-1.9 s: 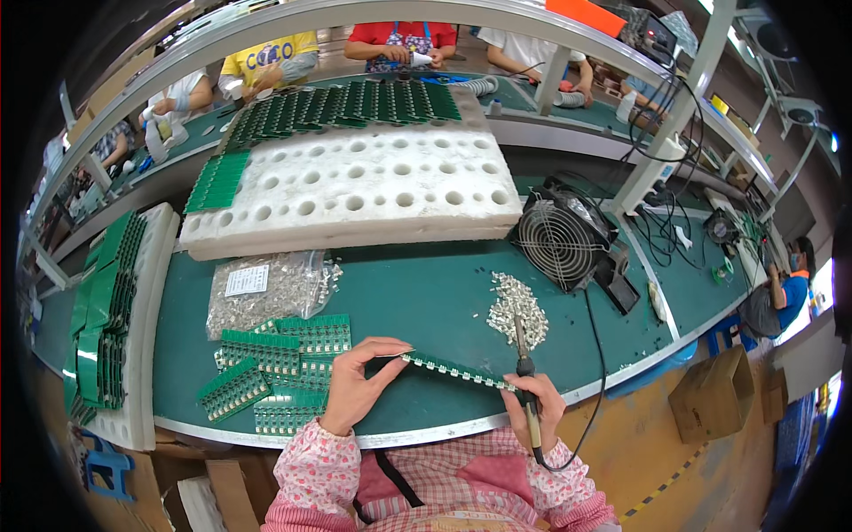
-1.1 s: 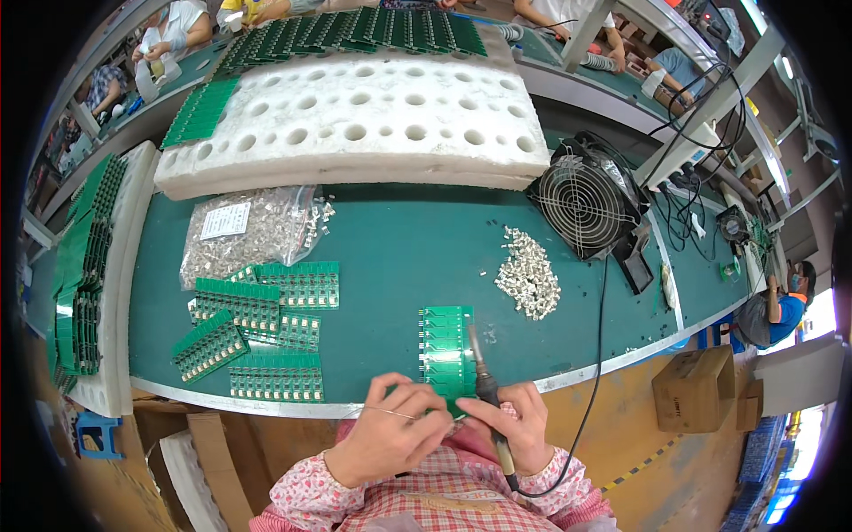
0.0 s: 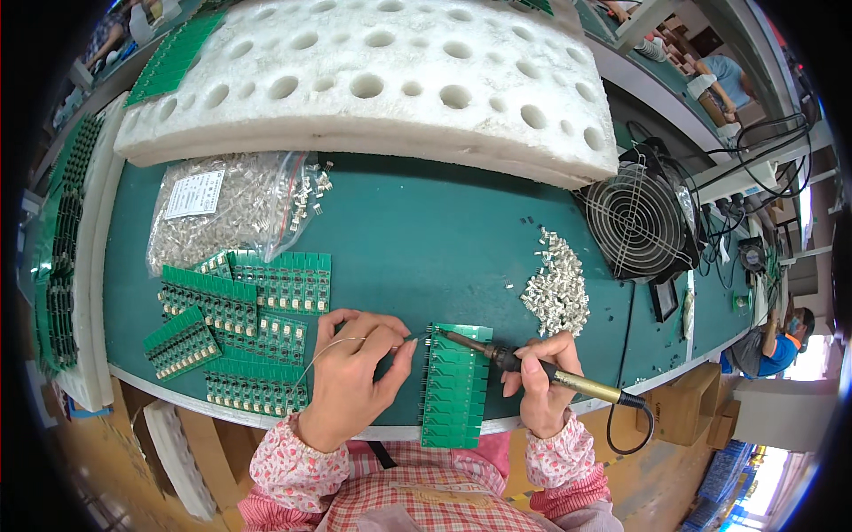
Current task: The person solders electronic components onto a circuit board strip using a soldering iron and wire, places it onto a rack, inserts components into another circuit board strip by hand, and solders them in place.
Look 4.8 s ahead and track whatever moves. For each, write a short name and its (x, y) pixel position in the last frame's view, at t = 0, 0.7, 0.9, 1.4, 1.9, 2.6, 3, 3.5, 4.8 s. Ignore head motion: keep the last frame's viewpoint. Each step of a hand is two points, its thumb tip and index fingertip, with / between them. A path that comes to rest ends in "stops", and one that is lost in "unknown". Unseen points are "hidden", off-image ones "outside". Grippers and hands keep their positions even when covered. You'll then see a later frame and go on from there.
soldering iron: (526, 364) (519, 378) (524, 374) (520, 375) (520, 378) (527, 387) (524, 388) (519, 392) (536, 390)
left hand: (405, 346)/(394, 350) (412, 347)/(401, 348) (412, 344)/(401, 345) (415, 344)/(405, 345) (416, 343)/(406, 345) (410, 353)/(402, 359) (411, 355)/(401, 360) (412, 354)/(405, 356) (406, 363)/(400, 366)
right hand: (523, 355)/(530, 354) (509, 366)/(519, 368) (518, 366)/(523, 366) (513, 364)/(520, 359) (508, 366)/(514, 365) (525, 376)/(528, 372) (517, 379)/(525, 375) (511, 379)/(518, 379) (528, 382)/(532, 380)

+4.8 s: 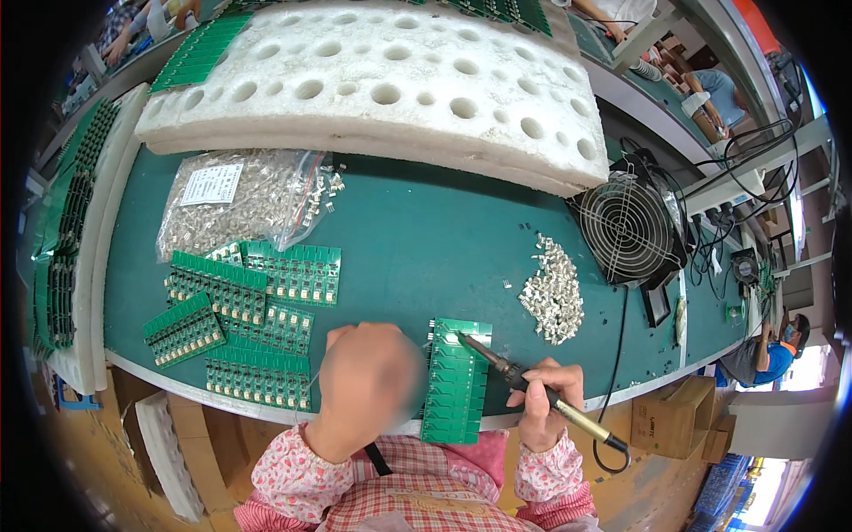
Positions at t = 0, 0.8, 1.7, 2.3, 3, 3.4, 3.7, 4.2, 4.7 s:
soldering iron: (532, 386) (521, 382) (510, 389) (518, 382) (514, 388) (531, 395) (519, 395) stops
solder wire: hidden (344, 340) (352, 346) (350, 346) (356, 349) (349, 363) (350, 360) (354, 359) (356, 353)
left hand: (407, 357)/(401, 359) (398, 344)/(388, 353) (406, 349)/(398, 355) (405, 354)/(396, 365) (412, 353)/(403, 357) (406, 370)/(396, 380) (407, 366)/(397, 376) (413, 364)/(402, 370) (415, 361)/(405, 367)
right hand: (525, 377)/(529, 376) (518, 370)/(521, 365) (493, 377)/(500, 374) (514, 375)/(516, 368) (501, 379)/(507, 374) (530, 387)/(531, 380) (517, 386)/(518, 379) (512, 384)/(515, 380) (519, 383)/(521, 378)

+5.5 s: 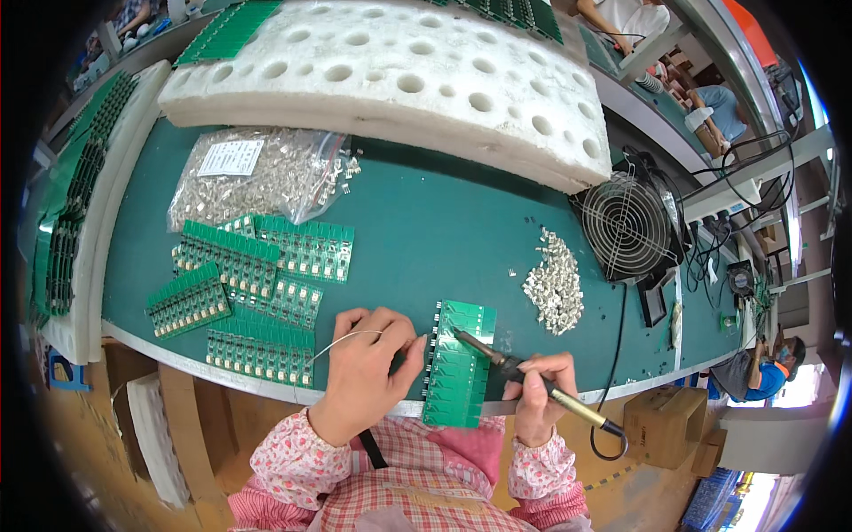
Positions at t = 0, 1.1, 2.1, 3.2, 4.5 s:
soldering iron: (531, 379) (520, 387) (522, 387) (517, 397) (519, 396)
solder wire: (362, 332) (370, 341) (370, 339) (370, 351) (371, 349)
left hand: (417, 342)/(406, 350) (419, 355)/(409, 362) (421, 351)/(412, 356) (421, 366)/(413, 367) (422, 360)/(416, 363)
right hand: (522, 374)/(525, 369) (517, 378)/(518, 377) (523, 378)/(524, 373) (518, 389)/(518, 387) (518, 390)/(519, 386)

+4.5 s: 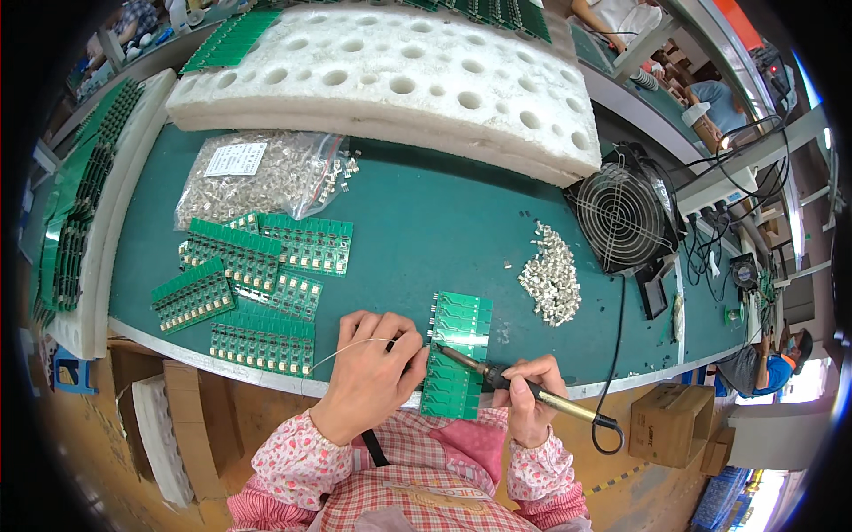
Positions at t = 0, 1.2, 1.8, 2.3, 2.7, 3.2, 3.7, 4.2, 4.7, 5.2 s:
green circuit board strip: (455, 355) (455, 355) (455, 355) (455, 355) (455, 355) (455, 355) (458, 342) (457, 323) stops
soldering iron: (515, 384) (520, 388) (518, 390) (516, 395) (516, 390) (520, 390) (502, 382) (539, 383) (525, 371) (521, 370)
solder wire: (369, 339) (329, 361) (338, 362) (338, 363) (344, 362) (341, 363) (331, 367) (355, 362) (355, 355) (359, 351)
left hand: (419, 349)/(412, 352) (392, 363)/(380, 378) (399, 368)/(387, 380) (400, 367)/(390, 378) (404, 366)/(394, 377) (407, 362)/(394, 373) (394, 362)/(382, 372) (420, 355)/(407, 364) (412, 352)/(403, 360) (413, 349)/(405, 358)
right hand: (515, 379)/(515, 375) (521, 381)/(521, 377) (516, 385)/(518, 382) (515, 388)/(518, 384) (515, 386)/(517, 381) (521, 386)/(520, 382) (464, 401)/(485, 372) (525, 373)/(529, 363) (526, 361)/(525, 361) (520, 361)/(520, 361)

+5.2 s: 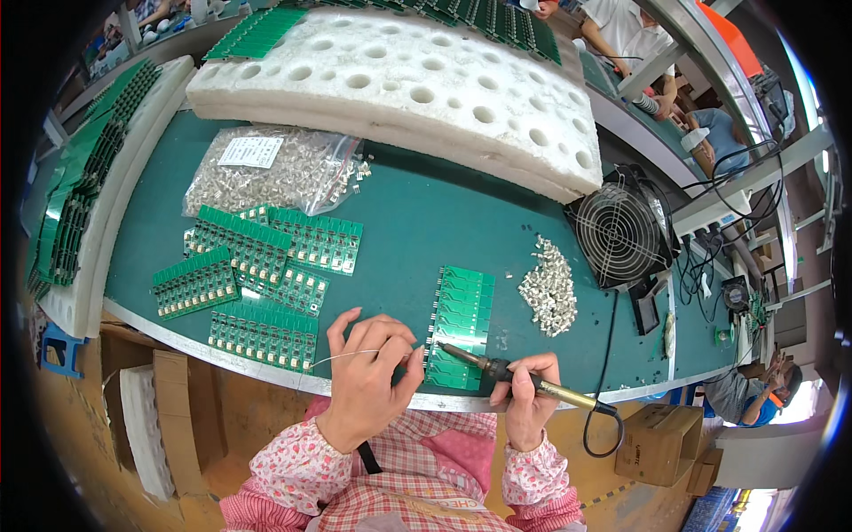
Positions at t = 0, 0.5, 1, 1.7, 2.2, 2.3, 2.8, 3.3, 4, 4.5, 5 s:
soldering iron: (518, 378) (514, 382) (517, 380) (514, 382) (521, 389) (520, 390) (513, 389) (512, 391) (512, 389) (524, 390) (516, 399)
left hand: (414, 352)/(405, 360) (413, 352)/(405, 358) (415, 353)/(408, 356) (413, 350)/(407, 355) (405, 362)/(397, 368) (406, 363)/(399, 371) (410, 363)/(402, 368) (407, 360)/(401, 365) (411, 359)/(407, 364) (400, 359)/(397, 359) (406, 378)/(406, 373)
right hand: (518, 368)/(517, 368) (513, 372)/(513, 372) (516, 372)/(517, 370) (509, 373)/(510, 370) (525, 381)/(524, 379) (523, 383)/(522, 380) (513, 380)/(512, 379) (510, 383)/(509, 382) (509, 380)/(507, 378) (524, 384)/(521, 381) (517, 390)/(514, 388)

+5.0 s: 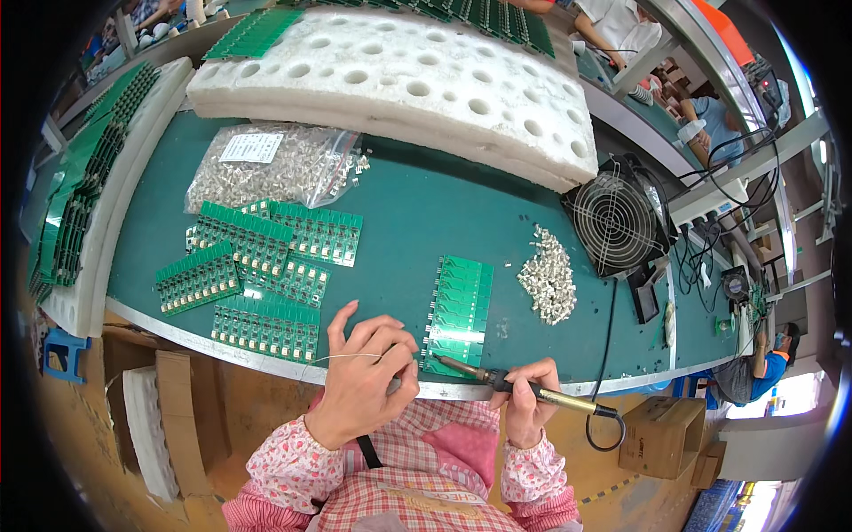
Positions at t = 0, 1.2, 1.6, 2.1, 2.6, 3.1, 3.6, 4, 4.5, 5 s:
soldering iron: (518, 387) (514, 385) (513, 386) (521, 391) (515, 392) (514, 392) (513, 391) (513, 392) (528, 390) (494, 383)
solder wire: (358, 355) (363, 355) (364, 354) (358, 355) (362, 357) (362, 358) (362, 358) (362, 358) (357, 355) (386, 393)
left hand: (409, 368)/(408, 362) (411, 364)/(408, 364) (410, 363)/(409, 361) (407, 367)/(405, 367) (409, 372)/(405, 373) (408, 371)/(404, 373) (413, 369)/(411, 367) (414, 368)/(413, 367) (408, 364)/(405, 364) (441, 405)/(433, 404)
right hand: (519, 377)/(515, 376) (514, 378)/(512, 376) (510, 378)/(509, 377) (525, 382)/(522, 379) (512, 384)/(511, 385) (513, 385)/(512, 386) (511, 383)/(510, 384) (510, 384)/(508, 385) (527, 387)/(522, 383) (469, 405)/(477, 395)

